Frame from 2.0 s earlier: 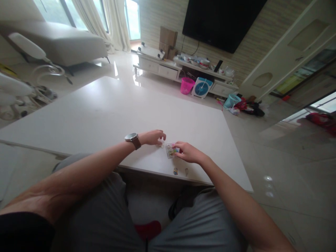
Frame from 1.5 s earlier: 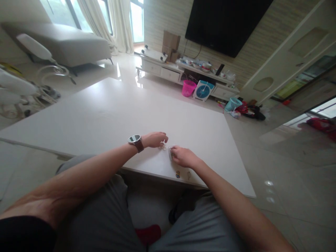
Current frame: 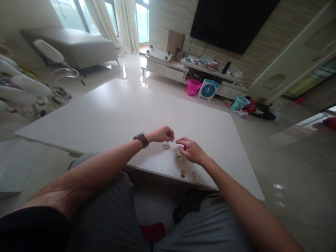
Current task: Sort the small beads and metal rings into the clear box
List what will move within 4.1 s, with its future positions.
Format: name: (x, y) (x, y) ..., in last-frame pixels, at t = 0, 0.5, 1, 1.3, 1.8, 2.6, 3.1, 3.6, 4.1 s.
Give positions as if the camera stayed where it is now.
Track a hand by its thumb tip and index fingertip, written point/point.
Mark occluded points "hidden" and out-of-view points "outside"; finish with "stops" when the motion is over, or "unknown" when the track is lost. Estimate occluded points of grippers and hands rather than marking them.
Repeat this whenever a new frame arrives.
left hand: (172, 140)/(173, 141) (168, 144)/(170, 145) (168, 142)/(170, 144) (167, 143)/(170, 144) (178, 148)/(179, 144) (176, 144)/(175, 142) (166, 142)/(167, 143) stops
right hand: (180, 148)/(174, 145) (181, 151)/(177, 149) (178, 156)/(175, 155) (177, 154)/(176, 155) (181, 148)/(176, 149) (179, 148)/(175, 146) (182, 148)/(178, 148) (182, 149)/(178, 149) (181, 151)/(178, 151)

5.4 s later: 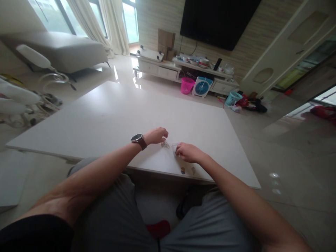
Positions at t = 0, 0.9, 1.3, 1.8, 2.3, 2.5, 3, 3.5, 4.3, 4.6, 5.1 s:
left hand: (164, 139)/(166, 139) (180, 148)/(178, 145) (177, 145)/(177, 144) (162, 146)/(163, 147) (160, 145)/(162, 147) (159, 144)/(161, 145) (157, 143)/(160, 143) (157, 144)/(160, 143) (159, 143)/(161, 142) stops
right hand: (182, 154)/(177, 158) (179, 147)/(179, 146) (179, 145)/(178, 143) (181, 146)/(177, 142) (181, 146)/(177, 143) (181, 146)/(177, 143) (180, 147)/(176, 145) (181, 152)/(178, 153) (180, 155)/(178, 156) stops

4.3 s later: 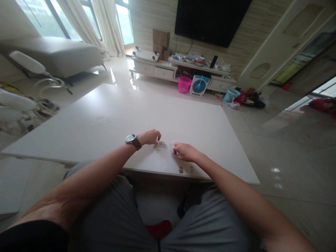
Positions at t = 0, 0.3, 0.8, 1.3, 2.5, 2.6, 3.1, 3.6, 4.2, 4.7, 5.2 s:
left hand: (157, 143)/(159, 142) (158, 142)/(159, 141) (159, 142)/(159, 142) (159, 142)/(159, 142) (170, 149)/(172, 143) (172, 151)/(173, 143) (176, 148)/(173, 145) (165, 148)/(165, 147) (162, 145)/(163, 145) stops
right hand: (177, 155)/(176, 156) (177, 155)/(175, 156) (178, 156)/(176, 156) (177, 156)/(176, 155) (173, 150)/(175, 149) (172, 148)/(175, 148) (172, 147)/(176, 144) (174, 145)/(176, 141) (178, 143)/(178, 140) (181, 143)/(180, 143) (179, 148)/(180, 147)

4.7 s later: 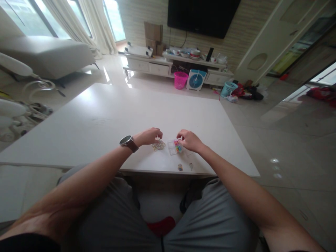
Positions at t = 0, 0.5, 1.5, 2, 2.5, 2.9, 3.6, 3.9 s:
small pink bead: hidden hidden hidden hidden hidden (182, 137) (174, 138) hidden
left hand: (159, 141)/(160, 140) (160, 141)/(161, 141) (160, 140)/(161, 141) (162, 142)/(160, 143) (161, 140)/(162, 141) (169, 143)/(169, 140) (170, 143)/(170, 143) (158, 147)/(159, 148)

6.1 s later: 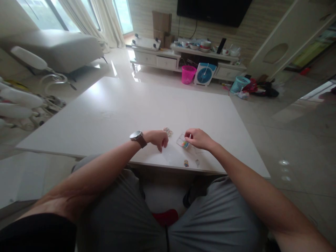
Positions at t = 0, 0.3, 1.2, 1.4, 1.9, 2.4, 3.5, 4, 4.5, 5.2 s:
small pink bead: hidden hidden hidden hidden (184, 135) (182, 138) (169, 140) hidden hidden hidden
left hand: (161, 151)/(165, 148) (162, 142)/(165, 143) (165, 135)/(165, 137) (165, 136)/(166, 138) (174, 137)/(177, 136) (181, 140)/(181, 139) (166, 141)/(167, 144) (167, 141)/(168, 143) (169, 143)/(179, 141) (172, 148)/(181, 147)

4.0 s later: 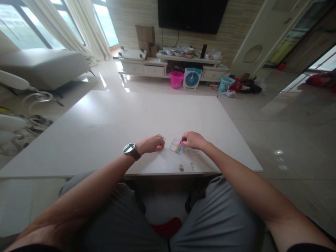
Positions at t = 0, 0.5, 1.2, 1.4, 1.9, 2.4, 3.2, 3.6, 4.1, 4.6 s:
small pink bead: hidden hidden hidden hidden (173, 140) (157, 144) (160, 146) (160, 149) hidden hidden
left hand: (160, 148)/(161, 150) (162, 150)/(172, 146) (165, 154)/(174, 152) (166, 153)/(174, 150) (173, 142)/(172, 142) (153, 147)/(156, 147) (160, 149)/(160, 148) (160, 149)/(160, 145) (162, 148)/(162, 149) (164, 151)/(164, 152)
right hand: (184, 142)/(183, 143) (181, 144)/(181, 143) (181, 143)/(181, 143) (181, 141)/(181, 142) (171, 140)/(173, 141) (177, 138)/(175, 138) (185, 142)/(183, 141) (182, 146)/(182, 145) (182, 144)/(182, 144) (182, 141)/(181, 142)

